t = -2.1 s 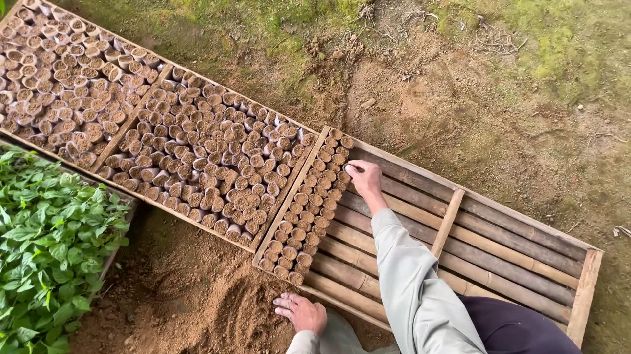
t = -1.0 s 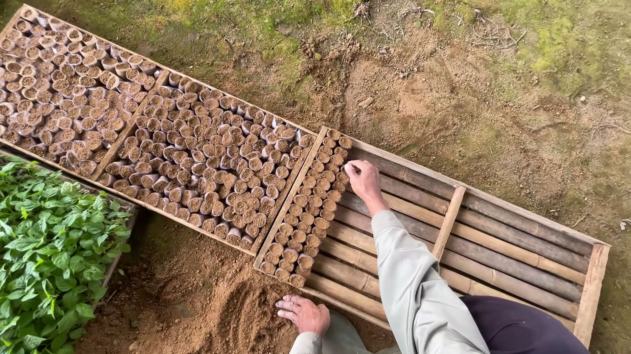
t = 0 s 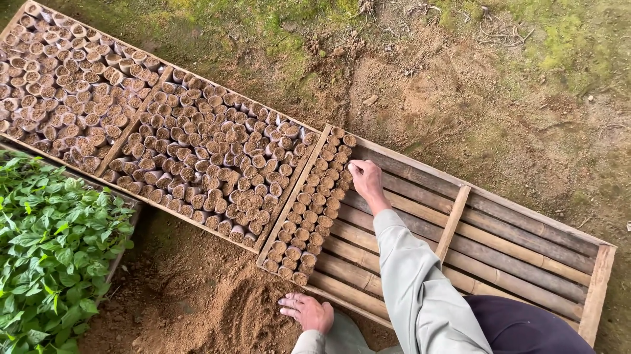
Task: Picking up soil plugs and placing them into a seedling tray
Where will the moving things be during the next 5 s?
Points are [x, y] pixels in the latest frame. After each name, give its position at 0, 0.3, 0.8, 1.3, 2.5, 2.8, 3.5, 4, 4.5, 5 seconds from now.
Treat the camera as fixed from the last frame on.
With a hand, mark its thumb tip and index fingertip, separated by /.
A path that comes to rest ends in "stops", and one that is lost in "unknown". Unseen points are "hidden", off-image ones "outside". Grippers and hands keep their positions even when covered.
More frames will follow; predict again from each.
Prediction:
left hand: [321, 307]/[291, 296] [315, 304]/[286, 292] [247, 320]/[245, 315] outside outside outside outside outside outside outside
right hand: [351, 165]/[351, 162] [346, 182]/[345, 180] [251, 299]/[244, 291] [238, 334]/[240, 332] outside outside outside outside outside outside

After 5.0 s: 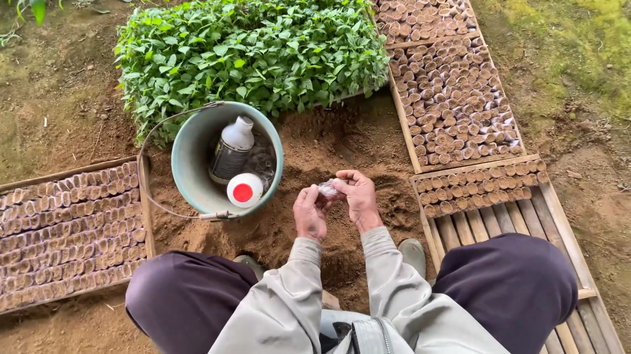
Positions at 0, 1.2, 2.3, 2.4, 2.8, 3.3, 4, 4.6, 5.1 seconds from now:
small plastic soil plug sleeve: [327, 190] [331, 191] [336, 192] [334, 192] [327, 190] [331, 192] [331, 197] [313, 193] [316, 198]
left hand: [315, 185]/[315, 190] [318, 191]/[312, 190] [332, 193]/[333, 197] [329, 192]/[330, 196] [328, 193]/[330, 199] [330, 195]/[332, 198] [323, 201]/[324, 203] [308, 200]/[311, 199] [309, 203]/[313, 204]
right hand: [332, 180]/[338, 173] [339, 192]/[336, 194] [337, 195]/[336, 197] [338, 193]/[338, 197] [336, 194]/[336, 193] [336, 193]/[336, 197] [337, 197]/[336, 198] [309, 232]/[312, 218] [329, 198]/[326, 194]

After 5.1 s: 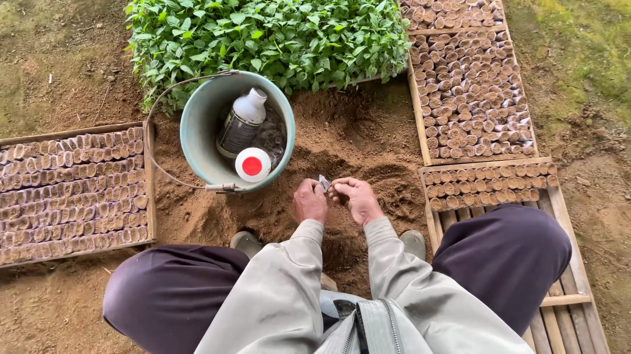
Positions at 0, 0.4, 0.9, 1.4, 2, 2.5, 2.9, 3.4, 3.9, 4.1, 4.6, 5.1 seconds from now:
small plastic soil plug sleeve: [323, 184] [325, 183] [327, 186] [327, 188] [327, 197] [323, 189] stops
left hand: [316, 188]/[320, 190] [323, 189]/[326, 191] [328, 192]/[330, 193] [329, 192]/[331, 191] [321, 188]/[328, 189] [316, 183]/[321, 180] [311, 183]/[318, 175] [310, 178]/[319, 172] [307, 181]/[315, 176] stops
right hand: [337, 185]/[334, 181] [336, 185]/[332, 180] [335, 188]/[332, 181] [338, 196]/[335, 190] [333, 200]/[331, 198] [327, 201]/[328, 199] [340, 187]/[341, 186] [328, 225]/[330, 221] [343, 176]/[341, 174] [335, 175]/[330, 173] [331, 181]/[326, 180] [334, 182]/[327, 181]

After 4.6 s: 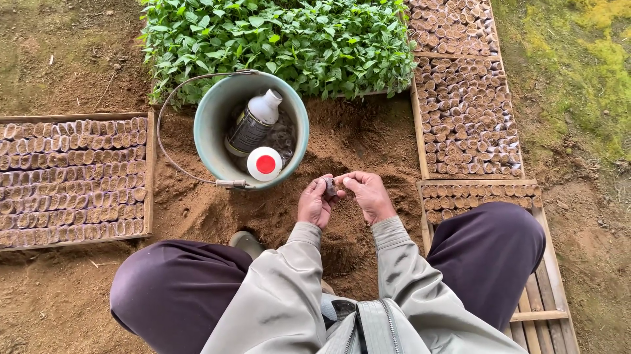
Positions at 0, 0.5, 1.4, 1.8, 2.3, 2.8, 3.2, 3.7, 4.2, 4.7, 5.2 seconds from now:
small plastic soil plug sleeve: [330, 187] [331, 187] [331, 188] [333, 197] [329, 187] [329, 192] [318, 185] [315, 182] [323, 185] [328, 187] [330, 185]
left hand: [321, 180]/[327, 176] [321, 181]/[328, 177] [323, 182]/[329, 179] [325, 188]/[328, 188] [318, 179]/[324, 173] [322, 182]/[327, 180] [309, 180]/[313, 178] [307, 176]/[314, 175] [311, 180]/[319, 174] [315, 181]/[321, 175] [319, 182]/[324, 175]
right hand: [343, 179]/[338, 177] [347, 180]/[339, 178] [334, 196]/[333, 193] [340, 192]/[339, 192] [343, 188]/[333, 184] [334, 188]/[331, 189] [341, 179]/[343, 175] [316, 218]/[315, 204] [344, 185]/[346, 190] [344, 183]/[344, 183] [347, 180]/[341, 179]

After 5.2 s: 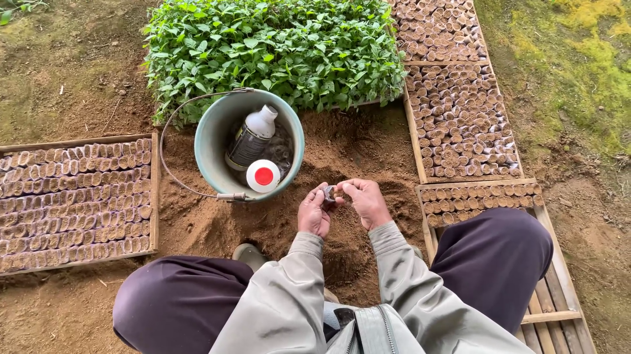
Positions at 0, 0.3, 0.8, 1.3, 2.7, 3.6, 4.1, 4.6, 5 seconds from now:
left hand: [317, 190]/[322, 184] [317, 191]/[321, 183] [318, 190]/[323, 182] [316, 192]/[323, 188] [317, 186]/[323, 182] [320, 189]/[326, 183] [319, 188]/[326, 184] [330, 190]/[335, 186] [319, 187]/[324, 180]
right hand: [343, 186]/[337, 187] [344, 187]/[336, 187] [342, 187]/[335, 185] [337, 198]/[329, 187] [338, 208]/[339, 205] [343, 188]/[335, 184] [342, 190]/[339, 183] [336, 189]/[340, 188] [347, 190]/[344, 192]

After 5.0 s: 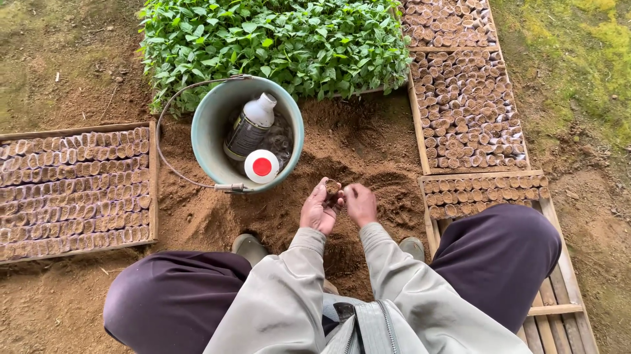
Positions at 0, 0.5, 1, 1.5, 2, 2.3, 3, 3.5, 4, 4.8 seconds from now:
right hand: [349, 188]/[346, 190] [336, 223]/[334, 225] [339, 181]/[335, 175] [339, 180]/[333, 173] [334, 182]/[336, 178] [345, 173]/[339, 173] [337, 178]/[333, 180] [330, 218]/[334, 218] [336, 208]/[336, 203] [346, 177]/[337, 173]

